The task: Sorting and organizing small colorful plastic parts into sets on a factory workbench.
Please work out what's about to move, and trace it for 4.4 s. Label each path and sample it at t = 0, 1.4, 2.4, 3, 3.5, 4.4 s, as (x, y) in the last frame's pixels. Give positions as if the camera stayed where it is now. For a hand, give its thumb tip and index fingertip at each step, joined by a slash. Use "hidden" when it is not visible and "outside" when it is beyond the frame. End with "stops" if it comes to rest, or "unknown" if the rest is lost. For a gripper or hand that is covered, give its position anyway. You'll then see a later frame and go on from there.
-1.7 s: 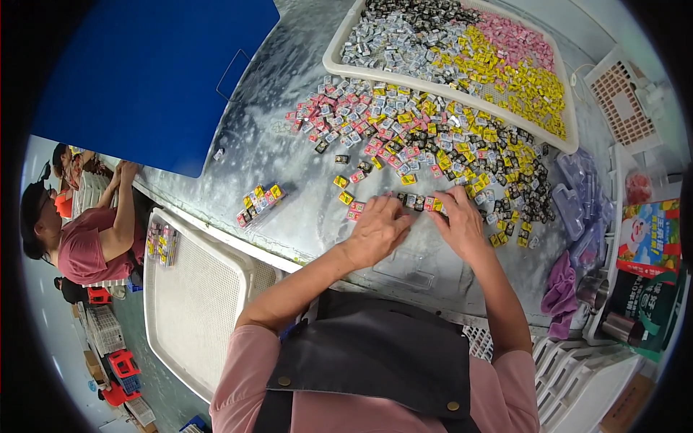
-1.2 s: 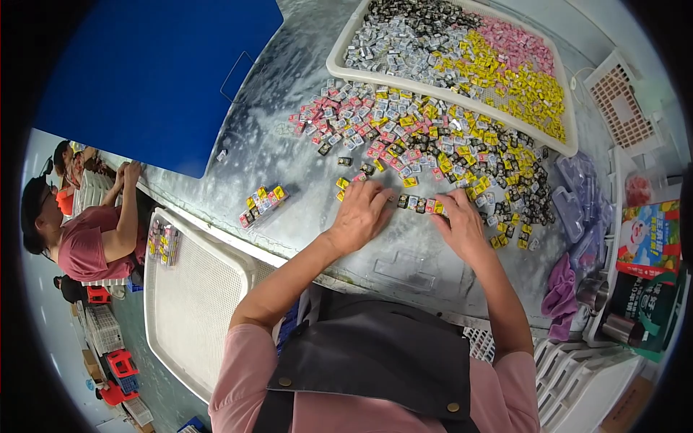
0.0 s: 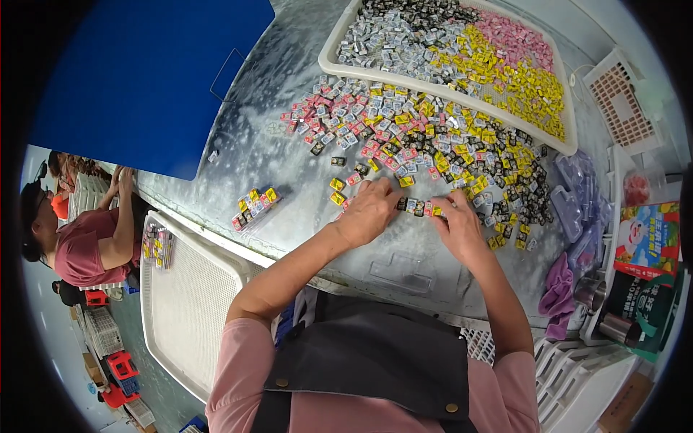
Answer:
row of small colorful blocks: (415, 207) (385, 273) (398, 285) (398, 288) (394, 278) (412, 282)
left hand: (394, 213)/(402, 199) (379, 279)/(390, 261) (372, 282)/(380, 271) (371, 282)/(381, 267) (381, 263)/(385, 247) (394, 252)/(402, 242)
right hand: (433, 219)/(434, 201) (407, 285)/(407, 272) (441, 280)/(444, 274) (433, 275)/(434, 276) (433, 259)/(436, 261) (422, 249)/(421, 240)

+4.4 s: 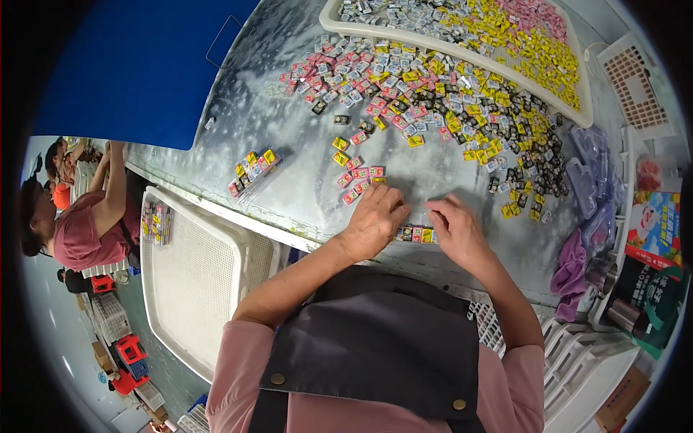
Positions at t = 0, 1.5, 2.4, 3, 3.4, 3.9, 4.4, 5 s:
empty clear plastic blister tray: (419, 208) (414, 219) (417, 227) (427, 231) (430, 226) (485, 181) (511, 161) hidden
left hand: (401, 217)/(410, 206) (401, 225)/(405, 221) (402, 236)/(406, 232) (411, 235)/(412, 232) (414, 238)/(418, 229) (407, 220)/(407, 213) (408, 206)/(408, 199) (360, 198)/(355, 184)
right hand: (431, 214)/(431, 204) (419, 213)/(425, 212) (421, 224)/(427, 220) (432, 225)/(433, 221) (436, 221)/(439, 219) (472, 191)/(475, 191) (511, 157)/(514, 157) (383, 185)/(377, 166)

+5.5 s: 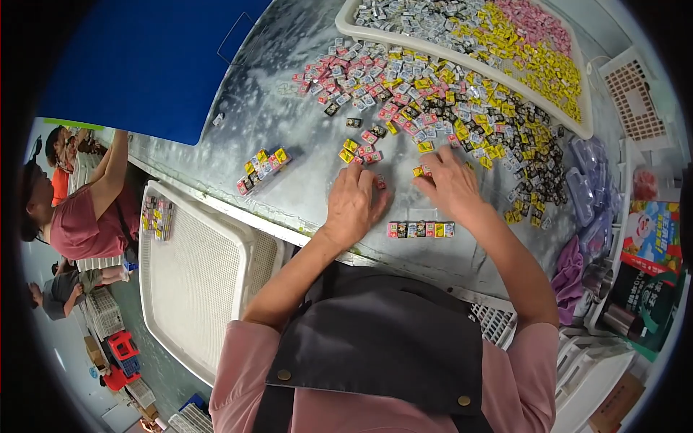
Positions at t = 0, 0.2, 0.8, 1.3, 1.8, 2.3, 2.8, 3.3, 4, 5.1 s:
clear plastic blister tray: (421, 229) (421, 229) (421, 229) (421, 229) (421, 229) (421, 229) (421, 229) (421, 229) (420, 229) (259, 168)
row of small colorful blocks: (421, 229) (421, 229) (421, 229) (421, 229) (421, 229) (421, 229) (421, 229) (421, 229) (421, 232) (261, 170)
small yellow block: (419, 171) (419, 174) (418, 175) (411, 183) (420, 214) (421, 219) (420, 218) (421, 216) (423, 215) (273, 151)
left hand: (383, 192)/(374, 180) (388, 208)/(389, 189) (379, 188)/(379, 171) (403, 188)/(405, 176) (410, 221)/(414, 207) (411, 225)/(416, 213) (410, 238)/(414, 220) (395, 231)/(397, 208) (407, 235)/(389, 209) (243, 171)/(245, 167)
right hand: (421, 181)/(426, 163) (426, 187)/(420, 165) (425, 185)/(419, 163) (418, 191)/(412, 174) (425, 223)/(423, 208) (431, 224)/(426, 213) (432, 250)/(433, 224) (455, 229)/(463, 204) (440, 232)/(462, 219) (306, 144)/(311, 139)

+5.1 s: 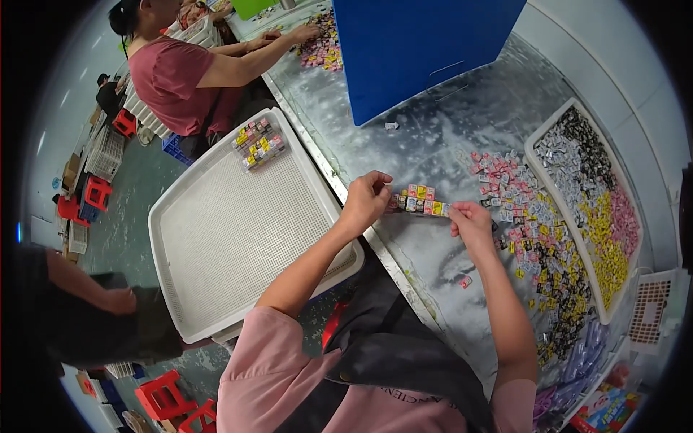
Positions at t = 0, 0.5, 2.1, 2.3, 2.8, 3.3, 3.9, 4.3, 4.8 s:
clear plastic blister tray: (420, 204) (410, 205) (419, 199) (429, 183) (445, 140) (325, 178) (275, 183) (277, 175) (270, 171)
row of small colorful blocks: (419, 206) (410, 207) (419, 201) (429, 185) (445, 142) (325, 179) (275, 183) (277, 176) (270, 173)
clear pack of colorful blocks: hidden (410, 215) (419, 208) (427, 194) (441, 157) (332, 189) (283, 192) (286, 184) (280, 182)
small yellow block: (421, 193) (411, 193) (419, 187) (426, 170) (438, 120) (329, 163) (277, 175) (279, 168) (272, 165)
left hand: (388, 187)/(387, 183) (383, 196)/(379, 201) (391, 191)/(389, 199) (397, 172)/(393, 185) (393, 120)/(389, 138) (297, 176)/(305, 186) (255, 188)/(262, 196) (261, 181)/(265, 191) (269, 189)/(251, 177)
right hand: (448, 208)/(450, 207) (440, 208)/(441, 209) (449, 197)/(446, 205) (460, 182)/(457, 193) (483, 127)/(476, 145) (365, 162)/(370, 175) (302, 178)/(311, 174) (294, 177)/(314, 160) (297, 171)/(305, 153)

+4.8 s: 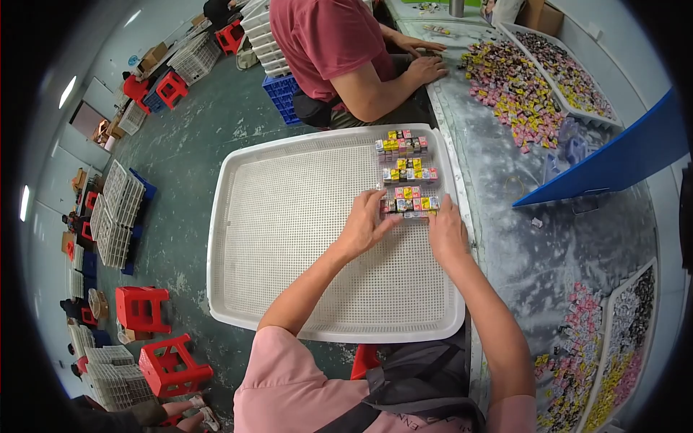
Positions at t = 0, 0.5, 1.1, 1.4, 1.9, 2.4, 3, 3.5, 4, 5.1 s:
left hand: (394, 216)/(378, 190) (395, 228)/(385, 190) (376, 221)/(371, 190) (424, 236)/(433, 206) (497, 370)/(518, 360) (515, 372)/(538, 366) (519, 402)/(534, 400) (507, 402)/(519, 401) (508, 409)/(511, 407) (536, 396)/(550, 391)
right hand: (432, 214)/(446, 198) (428, 230)/(441, 210) (419, 261)/(437, 233) (484, 368)/(498, 356) outside (483, 424)/(489, 422) (510, 432)/(519, 431) outside (505, 417)/(505, 418) (539, 406)/(548, 400)

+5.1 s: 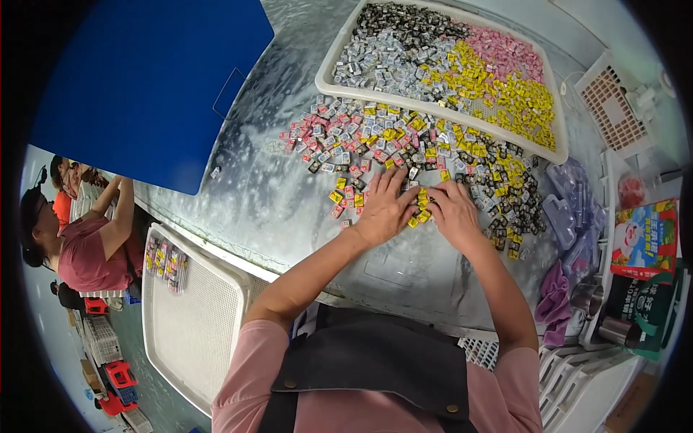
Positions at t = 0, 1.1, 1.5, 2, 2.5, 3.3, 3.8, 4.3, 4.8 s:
left hand: (414, 209)/(418, 188) (402, 206)/(405, 188) (387, 197)/(392, 181) (409, 201)/(422, 182) (418, 202)/(425, 187) (416, 221)/(420, 212) (397, 216)/(398, 207) (390, 203)/(389, 187) (397, 203)/(404, 184)
right hand: (434, 205)/(433, 191) (425, 189)/(422, 175) (424, 180)/(428, 173) (442, 201)/(445, 193) (438, 193)/(439, 187) (432, 211)/(441, 210) (441, 228)/(446, 220) (448, 214)/(454, 205) (443, 204)/(444, 190)

